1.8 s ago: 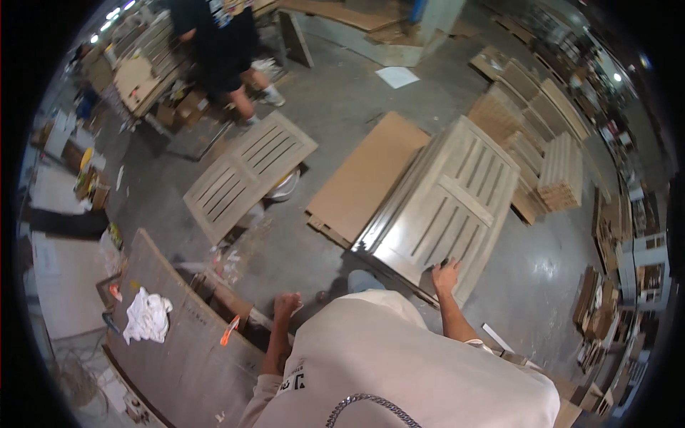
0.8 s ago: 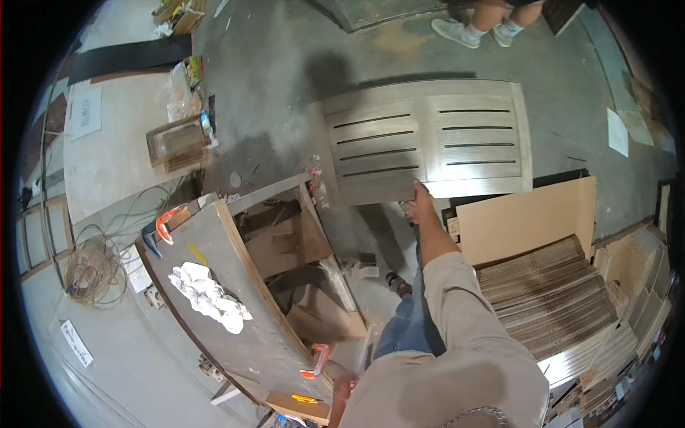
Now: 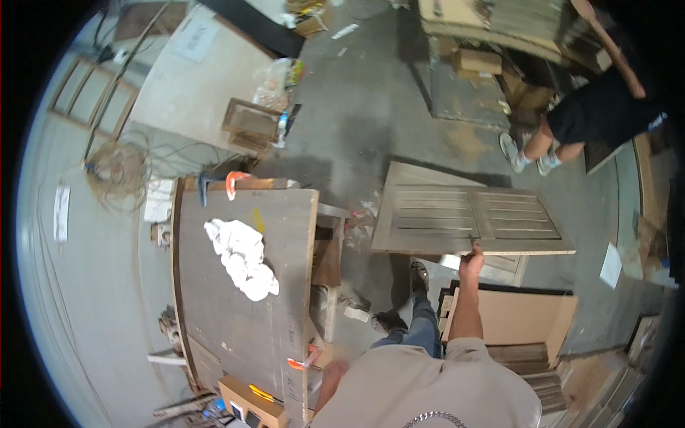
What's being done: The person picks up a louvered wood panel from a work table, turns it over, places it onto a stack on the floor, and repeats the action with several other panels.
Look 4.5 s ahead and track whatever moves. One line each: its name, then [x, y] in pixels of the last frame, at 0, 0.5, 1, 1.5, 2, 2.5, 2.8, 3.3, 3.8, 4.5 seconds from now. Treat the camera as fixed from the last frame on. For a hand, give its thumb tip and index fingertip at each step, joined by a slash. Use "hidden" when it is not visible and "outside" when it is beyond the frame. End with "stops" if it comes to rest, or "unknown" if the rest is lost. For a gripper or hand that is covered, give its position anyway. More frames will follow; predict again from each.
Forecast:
louvered wood panel: [474, 219] [484, 216] [295, 246] [216, 333] [219, 338] [221, 330] [225, 324] [226, 313] [232, 324] [228, 328]
left hand: [345, 364]/[348, 363] [291, 319]/[304, 315] [233, 338]/[249, 333] [254, 399]/[273, 398] [270, 393]/[281, 392] [272, 372]/[268, 382] [275, 370]/[275, 377] [270, 369]/[275, 372] [218, 348]/[216, 360] [216, 346]/[214, 361]
right hand: [477, 243]/[475, 242] [536, 269]/[531, 256] [367, 284]/[357, 243] [206, 300]/[212, 294] [216, 298]/[227, 288] [248, 303]/[234, 288] [252, 299]/[238, 287] [249, 297]/[235, 282] [218, 294]/[214, 276] [208, 291]/[202, 278]

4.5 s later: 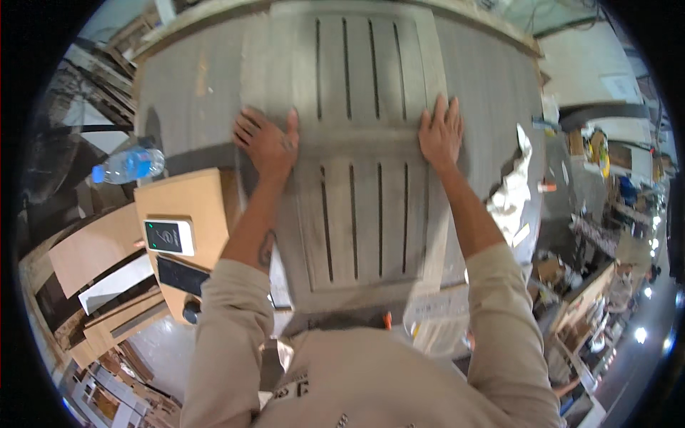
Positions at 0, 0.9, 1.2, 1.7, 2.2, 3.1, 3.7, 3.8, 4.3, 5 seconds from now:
louvered wood panel: [355, 148] [351, 144] [357, 141] [363, 151] [364, 250] outside outside outside outside outside
left hand: [293, 115]/[243, 111] [293, 116]/[247, 112] [296, 115]/[250, 109] [296, 115]/[251, 109] [282, 163]/[259, 149] [257, 288]/[257, 284] outside outside outside [365, 225]/[367, 226]
right hand: [427, 112]/[445, 97] [430, 113]/[447, 97] [431, 112]/[448, 97] [431, 114]/[447, 99] [437, 253]/[448, 237] [436, 299]/[446, 285] [343, 337]/[337, 336] [338, 338]/[332, 336] [361, 360]/[358, 350] outside/[400, 423]

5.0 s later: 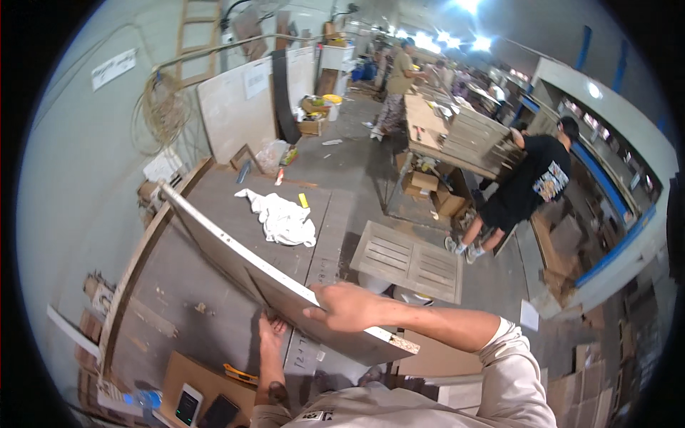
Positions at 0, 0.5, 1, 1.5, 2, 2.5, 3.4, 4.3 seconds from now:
louvered wood panel: [273, 291] [327, 264] [603, 345] [550, 424] [543, 423] [522, 409] [535, 219] hidden
left hand: [262, 312]/[273, 314] [269, 272]/[288, 279] [454, 323]/[451, 325] [482, 375]/[463, 369] [481, 381]/[467, 375] [452, 391]/[442, 377] [453, 215]/[505, 235] [358, 285]/[349, 287]
right hand: [309, 312]/[317, 294] [422, 351]/[415, 326] [528, 422]/[523, 421] outside outside outside [431, 338]/[446, 332] [395, 300]/[392, 306]

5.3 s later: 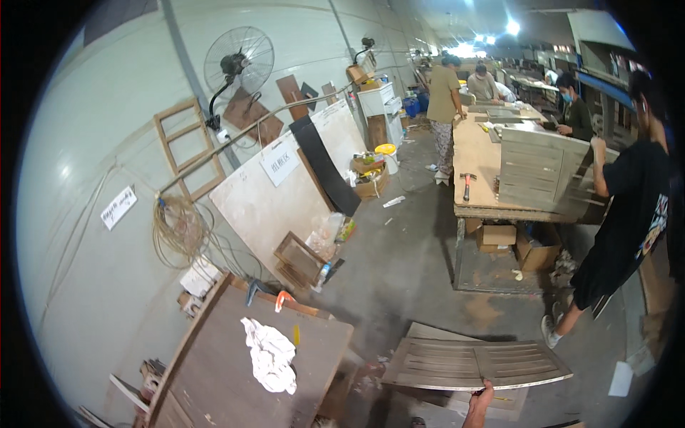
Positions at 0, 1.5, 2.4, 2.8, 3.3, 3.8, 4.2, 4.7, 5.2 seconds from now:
louvered wood panel: [476, 364] [203, 409] [217, 406] [204, 409] [198, 402] [192, 396] stops
right hand: [486, 382]/[485, 381] [266, 381]/[285, 381] [260, 396]/[254, 380] [264, 396]/[257, 381] [255, 395]/[252, 379] [229, 388]/[228, 373] [229, 384]/[229, 370] [229, 385]/[227, 373] [228, 377]/[231, 371]

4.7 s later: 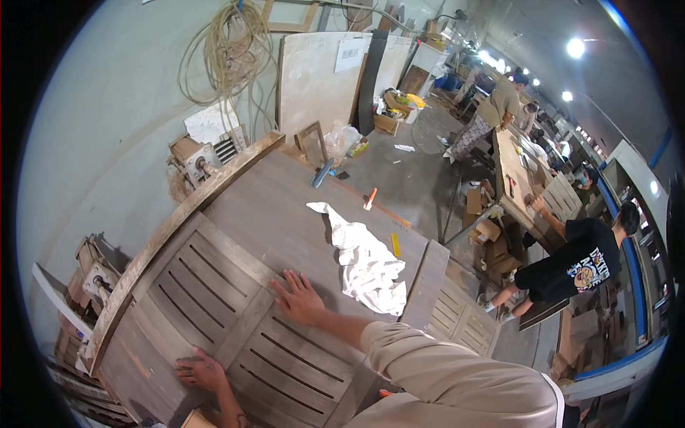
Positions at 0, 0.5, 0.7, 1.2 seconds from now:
right hand: [280, 300]/[275, 280] [272, 285]/[274, 276] [261, 274]/[264, 253] [259, 274]/[263, 250]

